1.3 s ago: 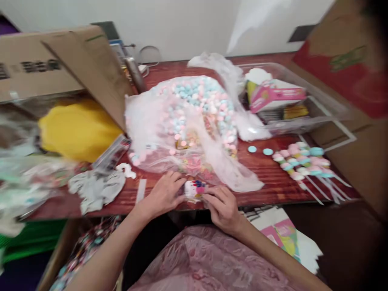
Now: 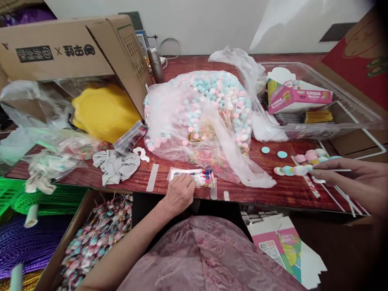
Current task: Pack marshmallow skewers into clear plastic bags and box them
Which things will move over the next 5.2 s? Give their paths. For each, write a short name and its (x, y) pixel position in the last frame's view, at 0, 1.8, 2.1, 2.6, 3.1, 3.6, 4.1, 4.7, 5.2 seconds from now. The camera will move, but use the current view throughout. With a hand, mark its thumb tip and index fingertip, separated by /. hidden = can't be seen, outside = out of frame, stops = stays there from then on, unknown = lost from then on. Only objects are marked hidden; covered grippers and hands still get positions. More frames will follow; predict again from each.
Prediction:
marshmallow skewer with white end piece: hidden (215, 168) (201, 170) (196, 172) (186, 192) (183, 192) (181, 195) (181, 195) (184, 190)
clear printed plastic bag: (194, 177) (197, 181) (196, 181) (196, 180) (192, 193) (190, 191) (186, 193) (186, 195) (188, 191)
left hand: (192, 184)/(193, 187) (192, 180)/(187, 183) (192, 180)/(187, 183) (189, 182)/(187, 185) (205, 211)/(200, 202) (204, 204)/(195, 194) (205, 207)/(197, 195) (204, 208)/(196, 183) (202, 203)/(194, 181)

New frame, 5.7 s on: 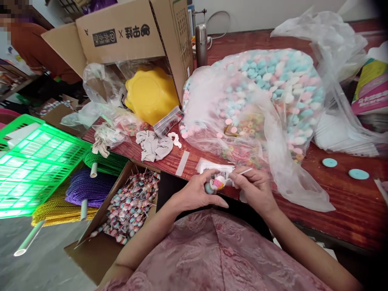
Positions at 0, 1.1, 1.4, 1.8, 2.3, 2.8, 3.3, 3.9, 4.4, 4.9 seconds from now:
marshmallow skewer with white end piece: (216, 184) (206, 190) (205, 191) (204, 194) (200, 191) (194, 198) (190, 198) (199, 193) (210, 195) (201, 206)
clear printed plastic bag: (215, 185) (206, 191) (204, 192) (204, 194) (200, 191) (194, 199) (190, 201) (198, 195) (211, 198) (200, 207)
left hand: (228, 208)/(224, 179) (221, 210)/(217, 196) (219, 199)/(211, 196) (220, 199)/(210, 201) (200, 190)/(207, 184) (196, 192)/(202, 197) (185, 179)/(190, 179) (199, 182)/(204, 191) (208, 180)/(212, 189) (219, 184)/(217, 195)
right hand: (230, 175)/(231, 183) (213, 182)/(215, 192) (214, 184)/(217, 194) (208, 190)/(208, 199) (203, 185)/(202, 193) (197, 188)/(196, 196) (193, 189)/(193, 189) (201, 179)/(203, 174) (211, 178)/(206, 178) (230, 191)/(212, 188)

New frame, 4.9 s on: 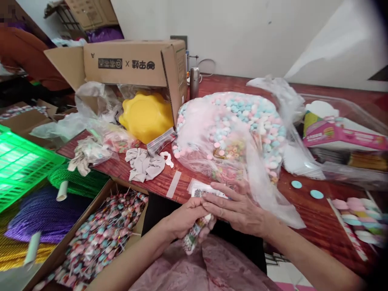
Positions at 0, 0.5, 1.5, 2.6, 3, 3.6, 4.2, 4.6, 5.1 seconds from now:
marshmallow skewer with white end piece: (198, 232) (209, 218) (202, 217) (210, 229) (209, 222) (196, 212) (190, 210) (199, 206) (206, 197)
clear printed plastic bag: (196, 234) (208, 219) (202, 219) (209, 230) (208, 223) (195, 213) (190, 212) (199, 208) (206, 199)
gold twist tie: hidden hidden hidden hidden (309, 176) hidden hidden (223, 147) (201, 183)
left hand: (215, 208)/(213, 219) (215, 210)/(211, 219) (213, 203)/(211, 207) (221, 218)/(218, 217) (221, 210)/(218, 214) (206, 200)/(207, 206) (199, 198)/(202, 202) (208, 195)/(210, 197) (208, 187)/(210, 193)
right hand: (224, 214)/(208, 212) (221, 206)/(216, 208) (302, 180)/(292, 179) (300, 204)/(298, 207) (315, 182)/(311, 177) (231, 138)/(227, 136) (214, 158)/(213, 160) (231, 151)/(228, 154) (211, 186)/(202, 186)

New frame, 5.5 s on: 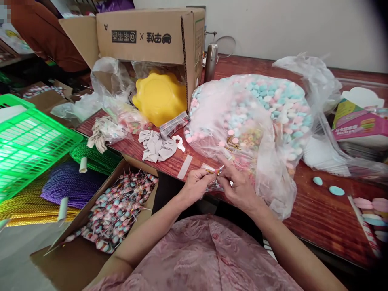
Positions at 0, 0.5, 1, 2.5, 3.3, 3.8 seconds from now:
marshmallow skewer with white end piece: (213, 183) (218, 189) (204, 217) (222, 172) hidden hidden
clear printed plastic bag: (213, 184) (217, 190) (203, 217) (222, 175) hidden hidden
gold twist tie: (213, 172) (219, 182) (222, 208) hidden hidden hidden
left hand: (218, 175)/(216, 183) (224, 188)/(216, 195) (225, 229)/(219, 226) (226, 170)/(229, 157) (166, 184)/(172, 184) (220, 183)/(224, 185)
right hand: (221, 178)/(214, 160) (222, 191)/(224, 192) (235, 222)/(221, 219) (231, 166)/(227, 170) (213, 207)/(208, 212) (367, 246)/(356, 237)

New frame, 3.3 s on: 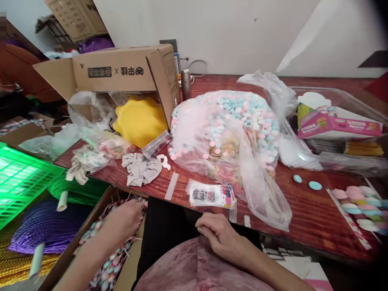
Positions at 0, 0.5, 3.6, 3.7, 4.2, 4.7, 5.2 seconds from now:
marshmallow skewer with pink end piece: hidden hidden (256, 200) (249, 200) (243, 202) (236, 205) (229, 202)
clear printed plastic bag: (210, 195) (210, 195) (217, 195) (217, 196) (217, 197) (219, 199) (219, 200)
left hand: (153, 208)/(160, 207) (209, 197)/(214, 199) (208, 191)/(209, 195) (208, 192)/(209, 196) (208, 193)/(209, 197) (210, 194)/(210, 199) (211, 197)/(212, 198)
right hand: (202, 227)/(198, 233) (353, 242)/(343, 234) (301, 218)/(296, 214) (285, 215)/(277, 213) (281, 217)/(271, 214) (278, 223)/(264, 217) (267, 215)/(253, 211)

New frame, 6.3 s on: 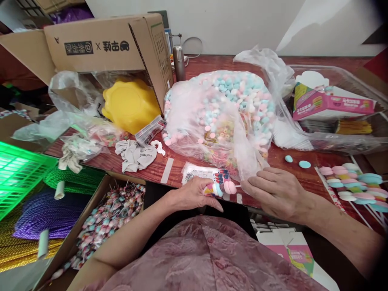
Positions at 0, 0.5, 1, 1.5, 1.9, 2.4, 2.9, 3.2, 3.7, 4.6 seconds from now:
marshmallow skewer with pink end piece: (219, 188) (219, 191) (221, 195) (222, 183) (216, 183) (215, 179) (219, 179) (218, 184) (220, 184) (221, 187)
clear printed plastic bag: (213, 190) (214, 192) (217, 199) (221, 185) (210, 183) (209, 180) (209, 181) (210, 184) (212, 187) (213, 190)
left hand: (226, 213)/(215, 200) (231, 215)/(221, 201) (232, 229)/(229, 205) (212, 186)/(227, 167) (204, 203)/(210, 184) (197, 177)/(199, 177) (206, 183)/(202, 185) (205, 184)/(203, 185) (220, 203)/(211, 196) (228, 211)/(215, 200)
right hand: (255, 191)/(243, 190) (249, 190)/(238, 190) (241, 186)/(238, 185) (246, 182)/(238, 186) (250, 189)/(239, 187) (248, 191)/(240, 185) (253, 189)/(247, 183) (251, 195)/(241, 190) (248, 184)/(239, 181) (250, 180)/(241, 184)

